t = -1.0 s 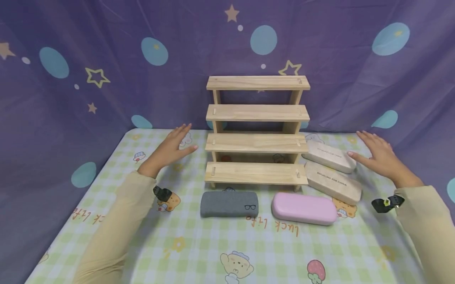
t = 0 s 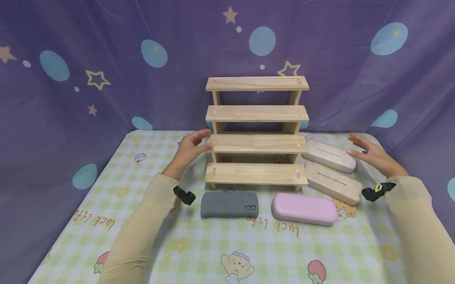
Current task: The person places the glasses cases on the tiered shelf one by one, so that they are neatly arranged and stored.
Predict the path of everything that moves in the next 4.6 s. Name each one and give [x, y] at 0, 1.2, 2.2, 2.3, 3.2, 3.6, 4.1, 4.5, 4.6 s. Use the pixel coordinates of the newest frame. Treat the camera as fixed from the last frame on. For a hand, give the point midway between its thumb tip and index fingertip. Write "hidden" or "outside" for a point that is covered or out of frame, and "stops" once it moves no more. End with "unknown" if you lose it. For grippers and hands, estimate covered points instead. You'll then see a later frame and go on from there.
off-white glasses case: [329, 157] [330, 155] [335, 157] [338, 157] [353, 131] [348, 115] [326, 96] [309, 88] [305, 84]
right hand: [344, 142] [339, 158] [344, 159] [346, 158] [363, 132] [358, 116] [334, 97] [318, 87] [314, 84]

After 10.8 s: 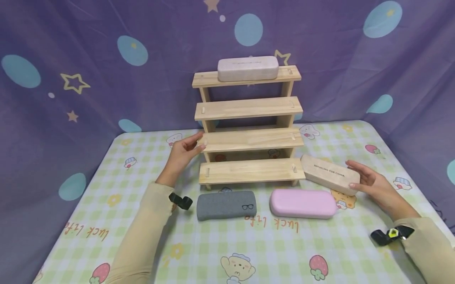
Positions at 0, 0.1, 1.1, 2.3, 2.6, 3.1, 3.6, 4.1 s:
beige glasses case: [331, 175] [331, 175] [330, 174] [344, 155] [339, 144] [312, 127] [281, 105] [259, 102]
right hand: [344, 172] [344, 173] [337, 178] [355, 159] [351, 148] [322, 127] [291, 105] [269, 99]

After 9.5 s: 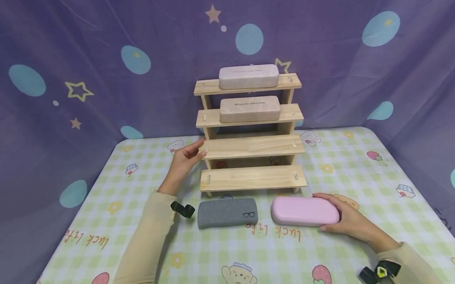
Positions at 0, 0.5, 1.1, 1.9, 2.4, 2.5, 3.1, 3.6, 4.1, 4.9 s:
pink glasses case: [306, 211] [307, 212] [308, 208] [290, 179] [277, 165] [273, 162] [257, 147] [253, 143] stops
right hand: [311, 211] [312, 213] [314, 207] [298, 178] [284, 163] [281, 159] [264, 144] [260, 140] stops

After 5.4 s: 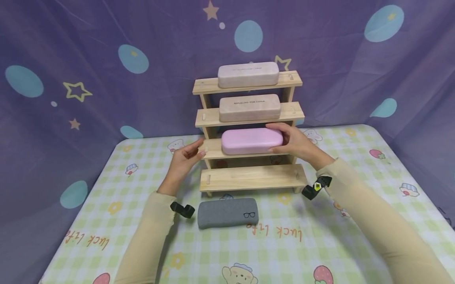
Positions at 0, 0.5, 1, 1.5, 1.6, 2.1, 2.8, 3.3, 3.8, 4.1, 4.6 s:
right hand: [262, 138] [278, 144] [275, 170] [264, 194] [263, 196] [253, 206] [241, 208] [238, 210] stops

